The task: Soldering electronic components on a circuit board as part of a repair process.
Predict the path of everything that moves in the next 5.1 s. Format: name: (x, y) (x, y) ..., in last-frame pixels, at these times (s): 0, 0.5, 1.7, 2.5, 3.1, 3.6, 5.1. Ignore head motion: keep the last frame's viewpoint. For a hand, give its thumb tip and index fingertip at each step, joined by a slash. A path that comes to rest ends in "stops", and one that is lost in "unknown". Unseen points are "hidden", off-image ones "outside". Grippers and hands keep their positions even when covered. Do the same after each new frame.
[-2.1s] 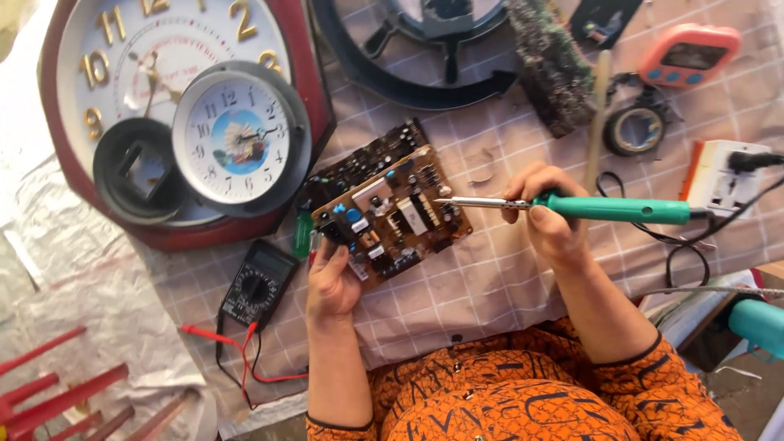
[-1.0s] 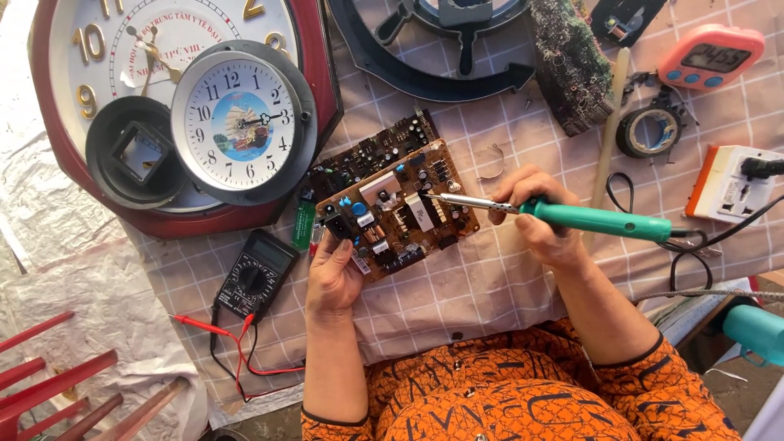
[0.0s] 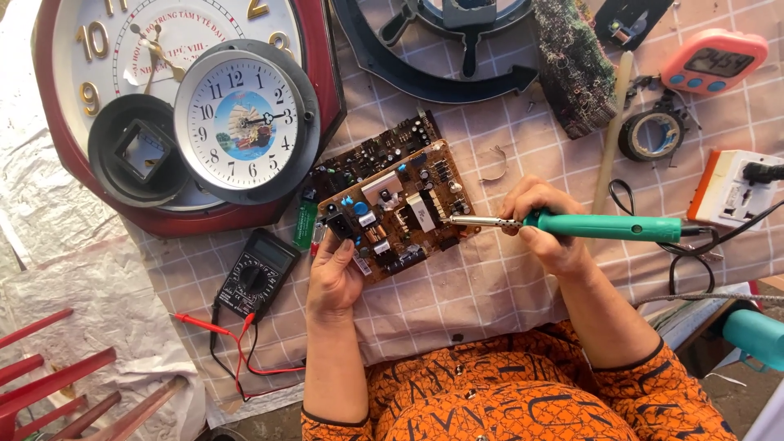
green-handled soldering iron: (571, 225) (572, 228) (592, 229) (597, 215) (591, 230) (588, 232) (565, 245)
right hand: (519, 231)/(517, 222) (521, 232)/(518, 225) (538, 229)/(537, 223) (546, 215)/(544, 214) (541, 234)/(520, 216) (534, 234)/(532, 236) (514, 247)/(514, 247)

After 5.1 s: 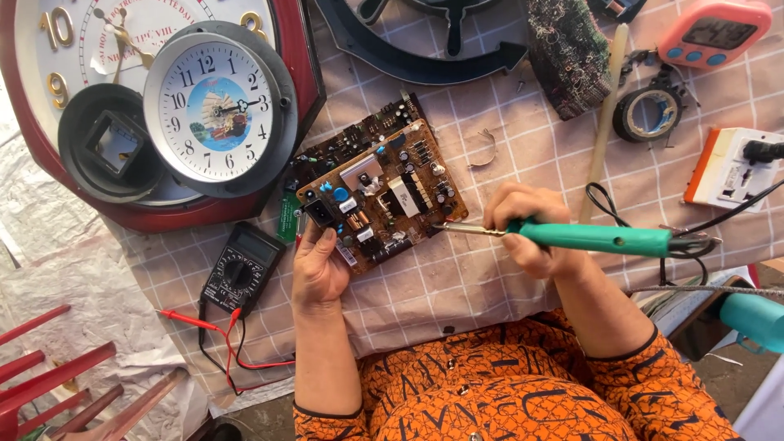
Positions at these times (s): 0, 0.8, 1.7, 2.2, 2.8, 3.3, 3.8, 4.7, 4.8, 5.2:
green-handled soldering iron: (554, 235) (554, 231) (514, 250) (512, 245) (518, 238) (497, 245) (476, 259) (488, 250) (492, 244) (485, 247)
right hand: (500, 239)/(502, 238) (497, 235)/(496, 235) (464, 254)/(465, 247) (462, 255)/(464, 249) (475, 249)/(474, 239) (453, 256)/(454, 248) (436, 267)/(437, 258) (455, 262)/(453, 253) (456, 256)/(456, 246) (447, 256)/(449, 247)

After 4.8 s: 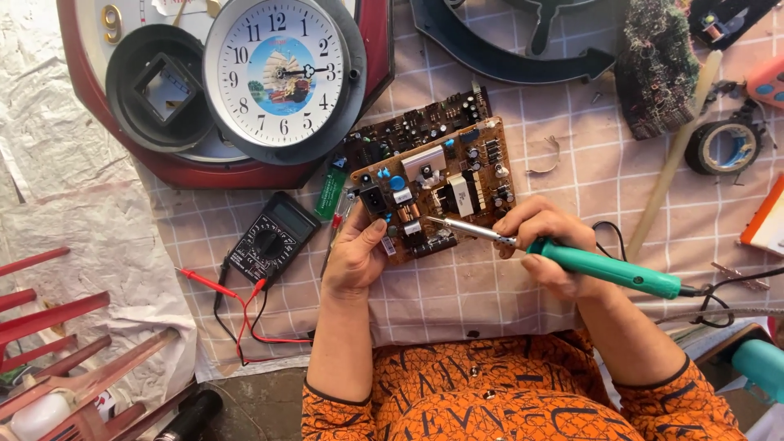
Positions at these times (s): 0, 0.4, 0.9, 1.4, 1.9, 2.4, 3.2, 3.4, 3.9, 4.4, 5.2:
green-handled soldering iron: (564, 256) (559, 258) (557, 262) (531, 269) (549, 275) (501, 313) (491, 316) (559, 317) (664, 216) (679, 188) (671, 171)
light brown power supply circuit board: (434, 190) (438, 194) (438, 193) (436, 193) (436, 195) (441, 195) (445, 196) (440, 199) (444, 249) (440, 245) (454, 247)
left hand: (379, 219)/(371, 187) (383, 225)/(380, 194) (384, 222)/(379, 190) (387, 223)/(378, 187) (385, 224)/(377, 187) (388, 231)/(376, 189) (395, 232)/(385, 193) (391, 236)/(382, 192) (391, 269)/(390, 223) (388, 274)/(382, 232) (398, 270)/(396, 225)
right hand: (524, 263)/(519, 252) (517, 261)/(514, 252) (514, 262)/(512, 254) (494, 269)/(497, 258) (511, 281)/(510, 268) (454, 308)/(460, 301) (441, 306)/(449, 302) (508, 326)/(511, 312) (662, 199)/(645, 171) (634, 148)/(616, 144) (519, 164)/(524, 170)

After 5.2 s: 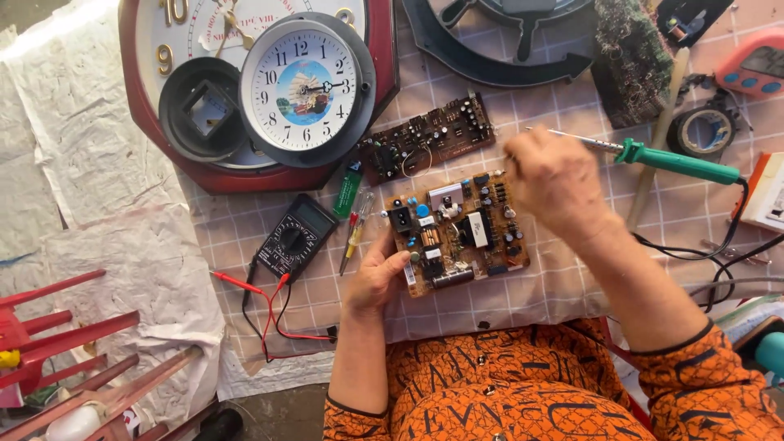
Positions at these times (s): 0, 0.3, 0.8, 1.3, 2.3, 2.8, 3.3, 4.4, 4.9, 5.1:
clear yellow tester screwdriver: (355, 233) (355, 233) (355, 230) (337, 237) (360, 226) (365, 227) (372, 222) stops
left hand: (407, 254)/(404, 215) (419, 251)/(416, 250) (365, 243)/(342, 224) (348, 244)/(352, 236) (369, 226)/(366, 214) (376, 224)/(374, 211) (383, 219)/(383, 207) (362, 241)/(391, 220) (335, 244)/(366, 202) (360, 238)/(386, 219)
right hand: (509, 151)/(514, 156) (509, 165)/(503, 152) (561, 141)/(554, 132) (506, 166)/(498, 162) (490, 175)/(480, 178) (489, 175)/(480, 177) (489, 174)/(481, 176) (490, 173)/(480, 176) (490, 175)/(478, 175) (485, 175)/(472, 172)

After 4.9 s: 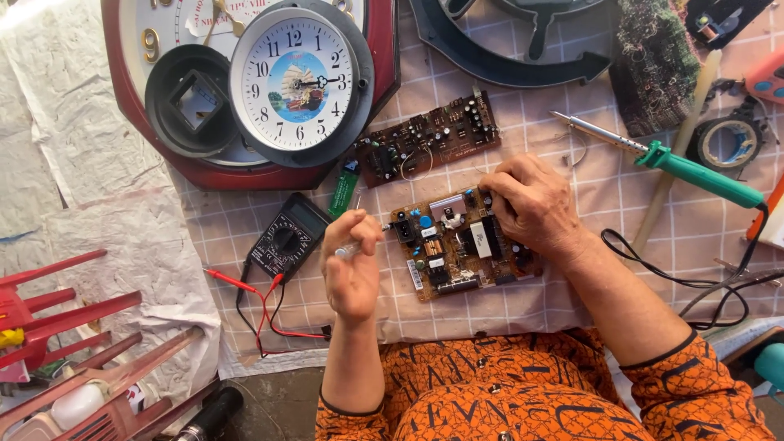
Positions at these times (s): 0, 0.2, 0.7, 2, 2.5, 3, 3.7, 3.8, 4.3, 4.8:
left hand: (328, 263)/(362, 217) (354, 261)/(382, 237) (321, 269)/(351, 214) (379, 251)/(361, 238) (382, 256)/(374, 239) (363, 249)/(378, 219) (380, 241)/(368, 230) (370, 241)/(358, 239) (374, 245)/(370, 245) (387, 253)/(377, 239)
right hand: (496, 187)/(484, 186) (491, 188)/(477, 184) (495, 193)/(483, 188) (479, 210)/(483, 189) (481, 205)/(484, 187) stops

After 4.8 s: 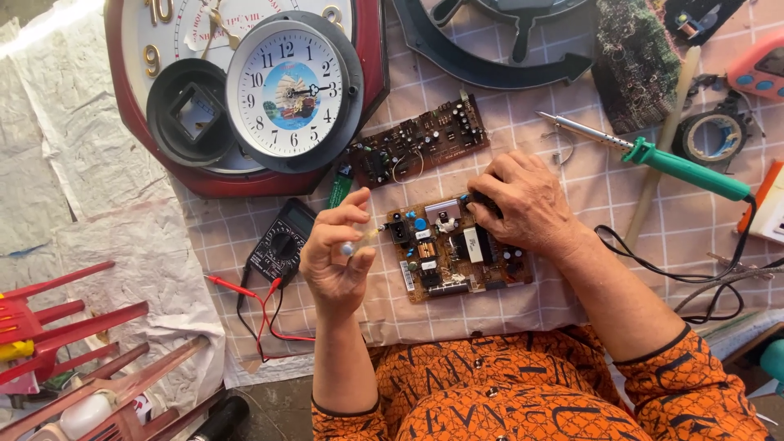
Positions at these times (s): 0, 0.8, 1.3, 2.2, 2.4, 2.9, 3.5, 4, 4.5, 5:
clear yellow tester screwdriver: (365, 238) (360, 237) (364, 235) (359, 241) (361, 240) (362, 236) (361, 240) (354, 245) (348, 243) (357, 235)
left hand: (372, 252)/(364, 239) (356, 236)/(354, 232) (375, 241)/(351, 236) (380, 234)/(349, 234) (377, 235)/(352, 225) (360, 241)/(348, 225) (353, 248)/(352, 238) (352, 255)/(339, 246) (346, 256)/(339, 244) (353, 243)/(344, 230)
right hand: (468, 201)/(472, 187) (471, 199)/(473, 186) (470, 201)/(472, 186) (470, 200)/(472, 187) (470, 199)/(471, 185) (469, 199)/(472, 186) (470, 200)/(472, 186) (494, 270)/(476, 251) (472, 288)/(464, 252) (478, 287)/(470, 252)

